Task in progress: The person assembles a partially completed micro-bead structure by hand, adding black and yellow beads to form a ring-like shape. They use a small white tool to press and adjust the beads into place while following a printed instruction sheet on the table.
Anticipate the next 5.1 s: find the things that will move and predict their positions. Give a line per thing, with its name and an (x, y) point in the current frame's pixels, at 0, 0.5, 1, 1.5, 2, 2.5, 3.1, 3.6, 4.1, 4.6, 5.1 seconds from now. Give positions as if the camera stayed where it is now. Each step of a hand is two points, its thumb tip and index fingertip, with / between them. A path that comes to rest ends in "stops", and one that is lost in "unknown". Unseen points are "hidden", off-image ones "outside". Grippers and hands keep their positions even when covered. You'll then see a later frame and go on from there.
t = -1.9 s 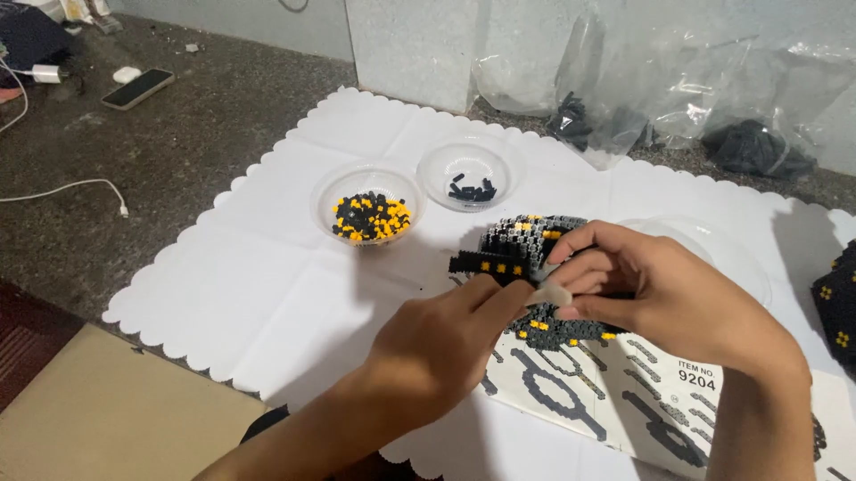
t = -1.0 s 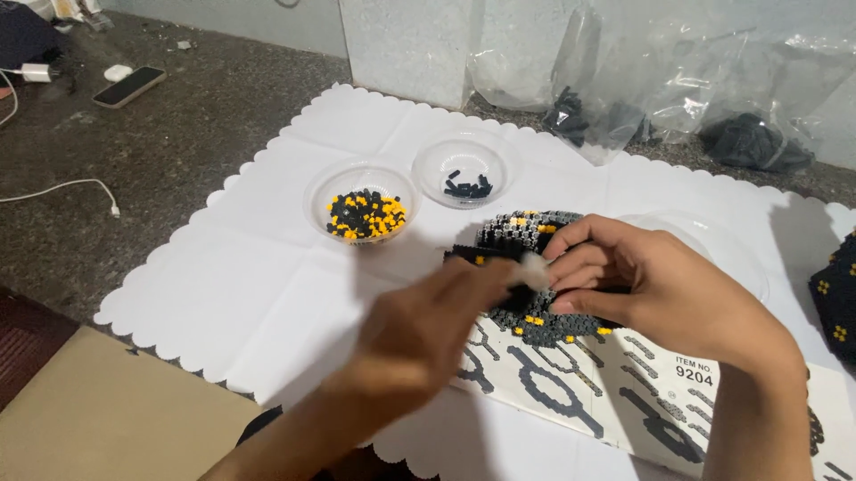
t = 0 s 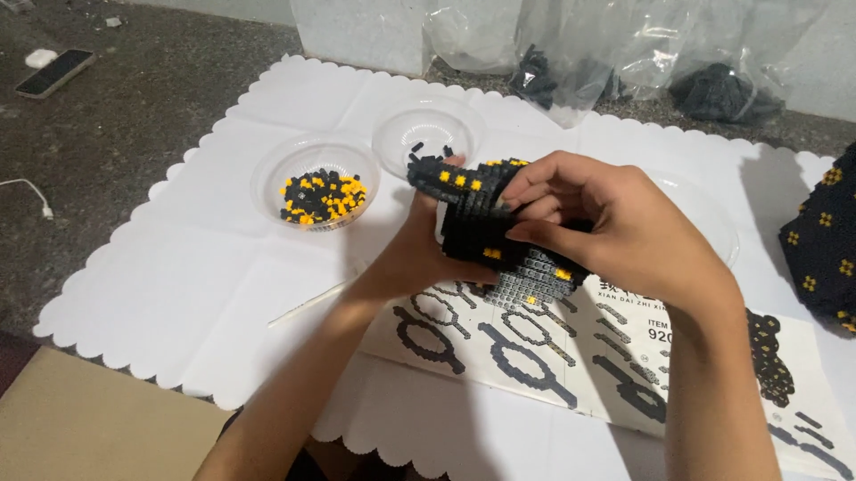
black and yellow micro-bead ring structure: (519, 227) (509, 229) (509, 213) (515, 219) (513, 220) (510, 225) (507, 231) (513, 233) (518, 231) (508, 229) (505, 222)
left hand: (493, 280)/(454, 163) (504, 278)/(461, 172) (495, 251)/(444, 169) (502, 253)/(450, 173) (497, 256)/(450, 174) (498, 267)/(454, 179) (478, 267)/(444, 178) (489, 275)/(448, 172) (393, 215)/(412, 173) (351, 179)/(354, 172) (346, 153)/(358, 155)
right hand: (515, 230)/(505, 208) (511, 263)/(500, 222) (488, 235)/(488, 223) (489, 239)/(481, 240) (500, 237)/(485, 232) (515, 241)/(494, 228) (669, 171)/(676, 150) (687, 250)/(637, 212) (610, 222)/(576, 178) (576, 249)/(528, 231) (541, 273)/(515, 207)

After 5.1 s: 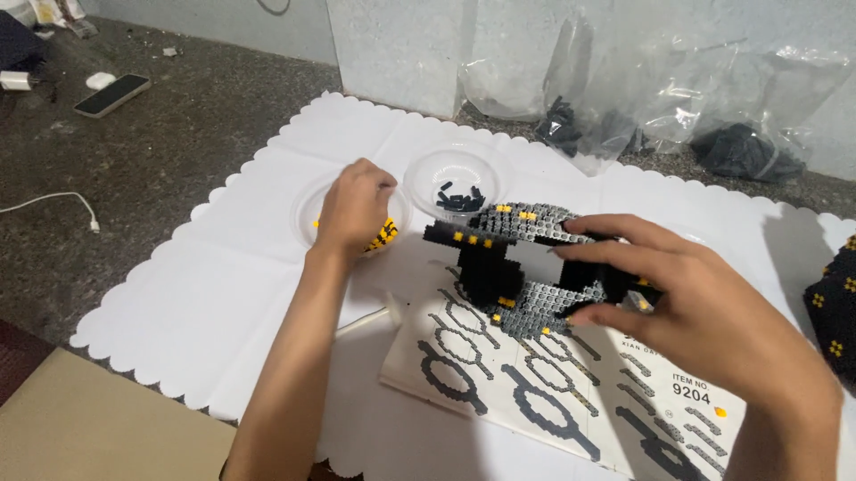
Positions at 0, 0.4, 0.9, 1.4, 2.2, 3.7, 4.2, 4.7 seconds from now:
left hand: (384, 187)/(394, 189) (469, 223)/(466, 216) (489, 235)/(482, 230) (492, 226)/(484, 222) (476, 228)/(472, 221) (484, 225)/(479, 219) stops
right hand: (576, 320)/(552, 254) (587, 328)/(563, 247) (596, 323)/(570, 263) (619, 320)/(627, 309) (613, 320)/(624, 311) (630, 323)/(610, 315) (646, 320)/(617, 310) (654, 319)/(615, 303)

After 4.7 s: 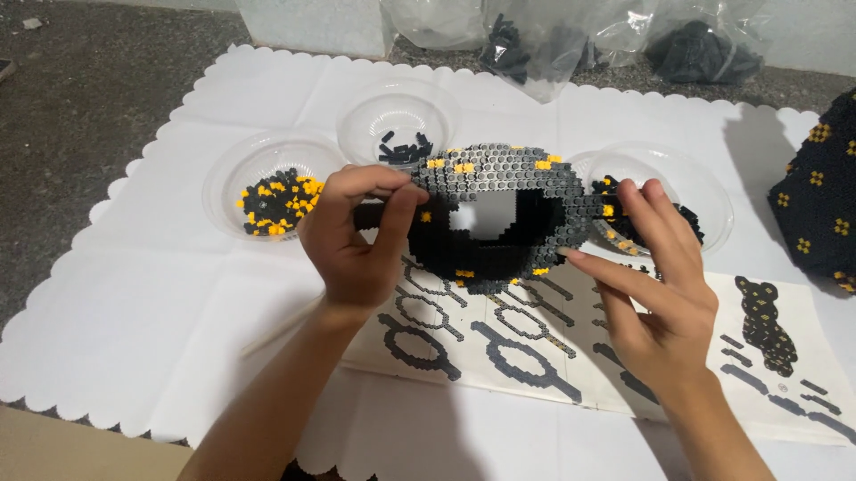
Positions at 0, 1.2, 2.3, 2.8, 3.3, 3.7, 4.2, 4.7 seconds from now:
left hand: (405, 186)/(399, 185) (407, 189)/(404, 189) (411, 190)/(407, 193) (412, 192)/(408, 194) stops
right hand: (618, 262)/(573, 252) (615, 262)/(574, 256) (620, 258)/(579, 261) (623, 256)/(586, 260) (625, 256)/(587, 261) (622, 256)/(597, 247) (646, 258)/(597, 243) (643, 232)/(662, 201)

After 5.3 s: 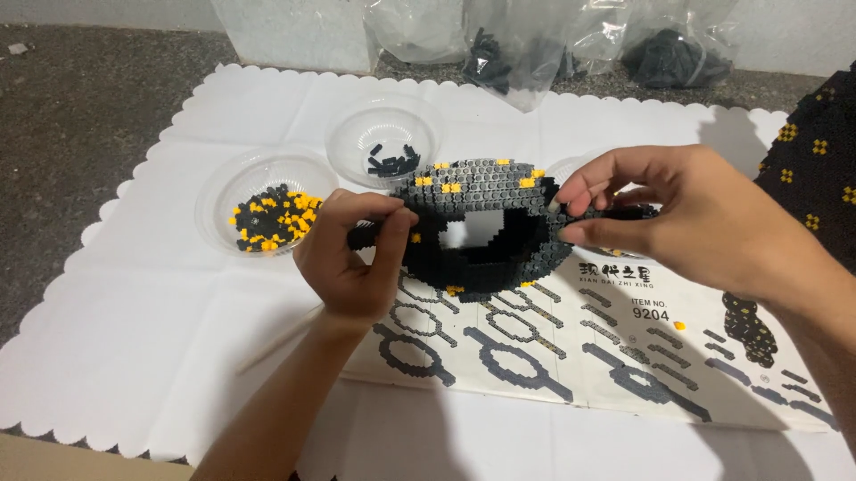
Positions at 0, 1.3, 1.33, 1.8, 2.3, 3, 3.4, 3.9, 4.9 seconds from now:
black and yellow micro-bead ring structure: (481, 230) (493, 228) (493, 229) (493, 229) (496, 228) (495, 230) (499, 231) (500, 231) (510, 234)
left hand: (395, 207)/(392, 212) (400, 193)/(397, 196) (400, 193)/(397, 197) (398, 194)/(393, 200) (397, 198)/(390, 202) (393, 201)/(395, 205) (402, 204)/(401, 211) (405, 207)/(411, 222) (418, 220)/(423, 234)
right hand: (568, 238)/(566, 217) (678, 252)/(665, 235) (672, 254)/(664, 233) (662, 262)/(662, 239) (669, 268)/(660, 246) (661, 265)/(661, 254) (654, 261)/(664, 254) (656, 258)/(670, 254) (648, 260)/(675, 251)

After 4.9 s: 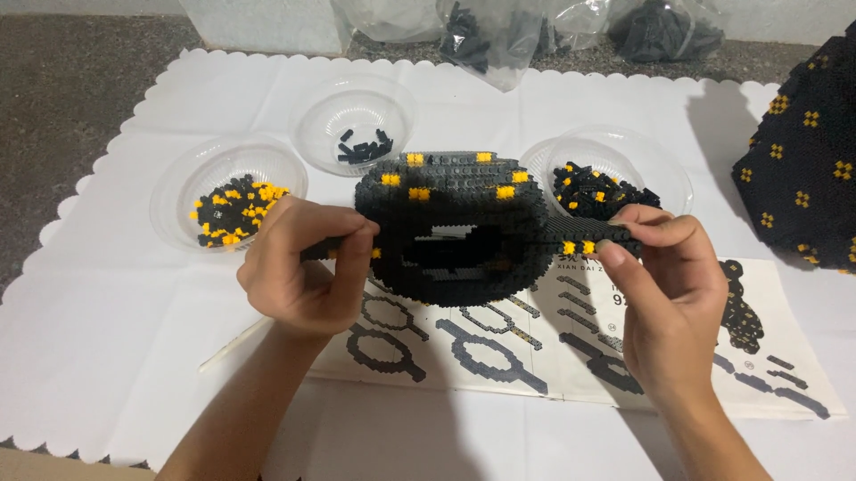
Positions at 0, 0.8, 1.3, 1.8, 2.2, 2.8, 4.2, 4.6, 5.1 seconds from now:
left hand: (351, 217)/(356, 232) (352, 218)/(360, 234) (360, 227)/(363, 237) (362, 229)/(362, 238) (364, 231)/(363, 239) (366, 233)/(365, 241) (387, 258)/(381, 264) (382, 253)/(380, 259) (377, 248)/(375, 255)
right hand: (608, 252)/(635, 243) (599, 253)/(636, 244) (601, 254)/(636, 242) (592, 254)/(634, 236) (586, 256)/(632, 237) (586, 258)/(633, 239) (563, 263)/(633, 231) (568, 263)/(633, 235) (561, 271)/(632, 238)

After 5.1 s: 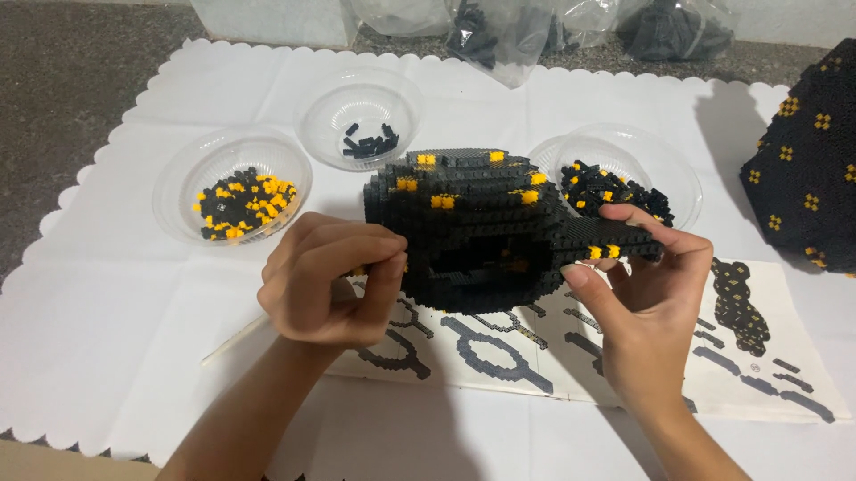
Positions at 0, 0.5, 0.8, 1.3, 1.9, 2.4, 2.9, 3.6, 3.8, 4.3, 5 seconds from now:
left hand: (389, 245)/(387, 252) (389, 244)/(385, 248) (387, 244)/(385, 251) (387, 244)/(385, 251) (386, 244)/(383, 251) (382, 236)/(380, 242) (376, 231)/(374, 237) (374, 232)/(375, 238) (375, 230)/(376, 236) (378, 232)/(375, 238) (382, 236)/(378, 236)
right hand: (572, 271)/(647, 239) (569, 270)/(649, 238) (570, 270)/(646, 236) (569, 274)/(644, 237) (566, 278)/(649, 240) (564, 279)/(647, 237) (563, 279)/(645, 236) (561, 279)/(642, 233) (559, 278)/(643, 234) (559, 280)/(641, 229) (552, 284)/(639, 226)

